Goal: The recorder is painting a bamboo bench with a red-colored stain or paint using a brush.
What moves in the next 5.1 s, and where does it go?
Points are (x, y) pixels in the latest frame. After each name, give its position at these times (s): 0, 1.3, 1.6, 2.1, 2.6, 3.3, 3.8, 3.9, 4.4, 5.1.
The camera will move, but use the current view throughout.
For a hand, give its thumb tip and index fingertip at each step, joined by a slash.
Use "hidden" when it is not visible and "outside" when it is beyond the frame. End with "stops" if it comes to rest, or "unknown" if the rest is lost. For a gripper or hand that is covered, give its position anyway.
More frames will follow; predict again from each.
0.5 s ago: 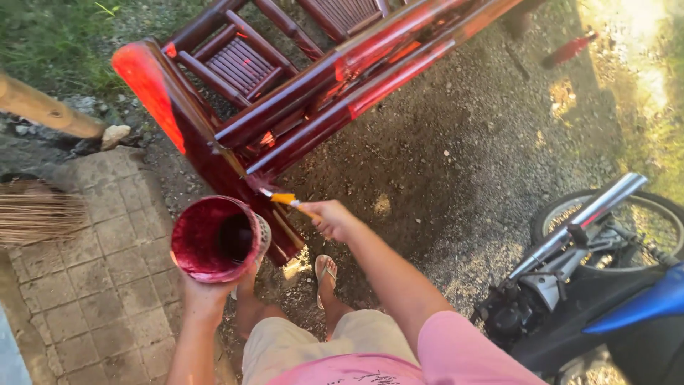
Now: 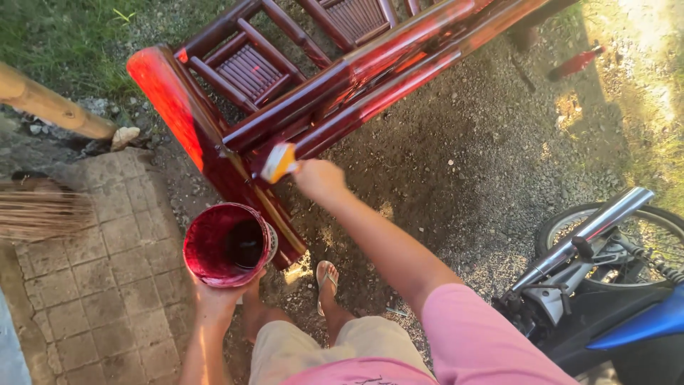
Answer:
paintbrush with yellow-orange handle: (283, 164) (360, 147) (392, 151) (355, 148) (387, 132) (362, 148) (300, 200) (283, 209) (317, 186) (284, 226)
red-stained paint can: (229, 245) (275, 203) (320, 166) (351, 153) (341, 151) (312, 199) (270, 271) (262, 288) (209, 335) (211, 344)
left hand: (265, 274)/(216, 233) (294, 229)/(242, 179) (337, 195)/(294, 137) (357, 189)/(327, 122) (354, 185)/(315, 127) (335, 230)/(284, 188) (309, 281)/(244, 276) (300, 297)/(233, 295) (254, 347)/(183, 339) (250, 363)/(177, 337)
right hand: (292, 168)/(297, 168) (388, 164)/(385, 148) (443, 165)/(429, 141) (392, 165)/(380, 152) (432, 139)/(409, 127) (400, 148)/(383, 139) (331, 207)/(318, 199) (310, 215)/(298, 208) (332, 211)/(330, 196) (300, 252)/(300, 234)

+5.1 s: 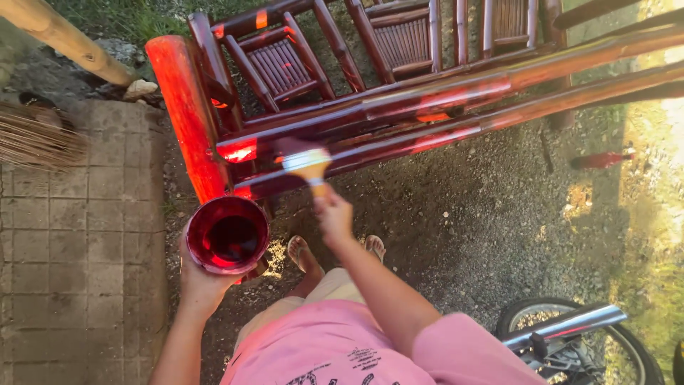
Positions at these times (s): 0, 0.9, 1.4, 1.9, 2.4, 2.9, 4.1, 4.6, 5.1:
paintbrush with yellow-orange handle: (311, 170) (293, 161) (441, 124) (471, 110) (420, 134) (421, 132) (469, 115) (546, 94) (511, 114)
red-stained paint can: (228, 235) (226, 241) (290, 203) (323, 185) (333, 182) (335, 183) (371, 153) (445, 124) (458, 120)
left hand: (255, 265)/(201, 217) (260, 266)/(206, 227) (313, 233)/(268, 187) (348, 215)/(304, 165) (358, 215)/(315, 163) (359, 216)/(316, 163) (384, 189)/(362, 130) (455, 159)/(434, 98) (468, 156)/(447, 97)
right hand: (318, 198)/(322, 183) (313, 180)/(309, 170) (435, 147)/(438, 144) (458, 136)/(464, 125) (426, 161)/(430, 149) (424, 152)/(425, 154) (474, 138)/(479, 126) (543, 115)/(550, 106) (515, 140)/(516, 132)

